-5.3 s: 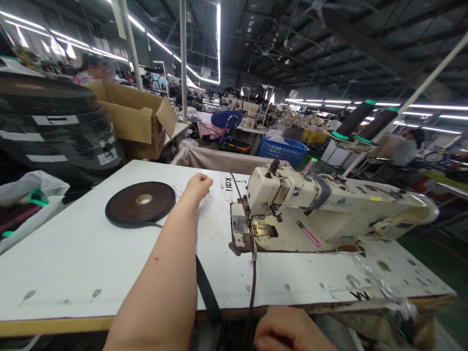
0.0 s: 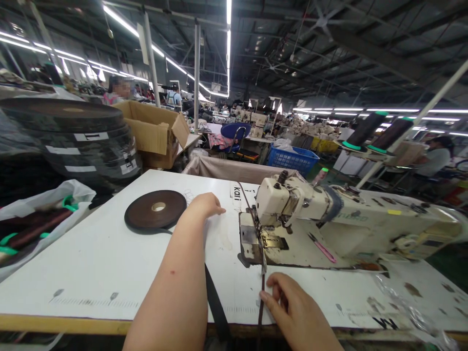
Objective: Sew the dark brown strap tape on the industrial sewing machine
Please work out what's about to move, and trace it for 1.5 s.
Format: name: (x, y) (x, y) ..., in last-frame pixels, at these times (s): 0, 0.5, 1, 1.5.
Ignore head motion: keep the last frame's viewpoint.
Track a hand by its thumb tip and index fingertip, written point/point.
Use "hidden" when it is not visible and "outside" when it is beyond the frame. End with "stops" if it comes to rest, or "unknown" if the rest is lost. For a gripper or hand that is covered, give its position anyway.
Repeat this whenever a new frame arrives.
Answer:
thin loose dark thread: (220, 212) (207, 201) (202, 203) (211, 205)
left hand: (224, 212)/(219, 213) (205, 178)/(206, 185) (183, 170)/(187, 173) (213, 182)/(209, 179)
right hand: (264, 291)/(267, 292) (265, 280)/(270, 292) unknown

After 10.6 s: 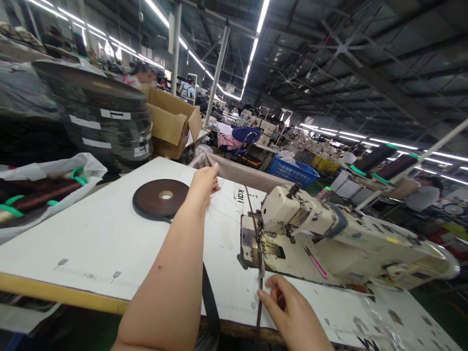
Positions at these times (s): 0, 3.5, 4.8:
left hand: (222, 160)/(217, 174) (213, 171)/(214, 173) (217, 163)/(216, 173)
right hand: (261, 287)/(266, 291) (261, 316)/(264, 318) (260, 288)/(264, 295)

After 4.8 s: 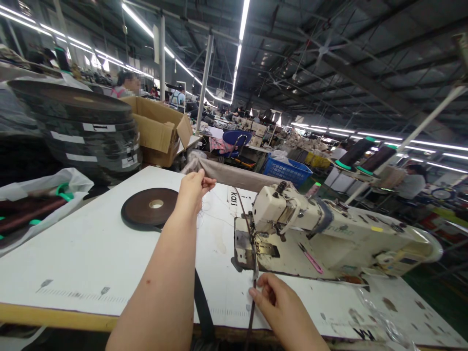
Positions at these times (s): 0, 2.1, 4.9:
left hand: (204, 168)/(204, 178) (224, 188)/(214, 197) (211, 177)/(212, 186)
right hand: (254, 289)/(259, 296) (257, 306)/(264, 320) (253, 284)/(260, 295)

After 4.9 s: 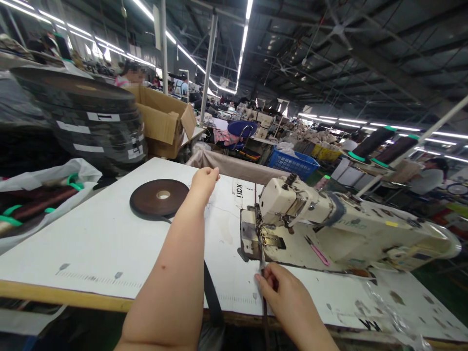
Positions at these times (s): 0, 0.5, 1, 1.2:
thin loose dark thread: (212, 198) (209, 195) (216, 207) (216, 204)
left hand: (217, 168)/(219, 177) (213, 164)/(215, 174) (220, 210)/(211, 206) (228, 194)/(222, 199)
right hand: (260, 274)/(267, 284) (262, 333)/(271, 344) unknown

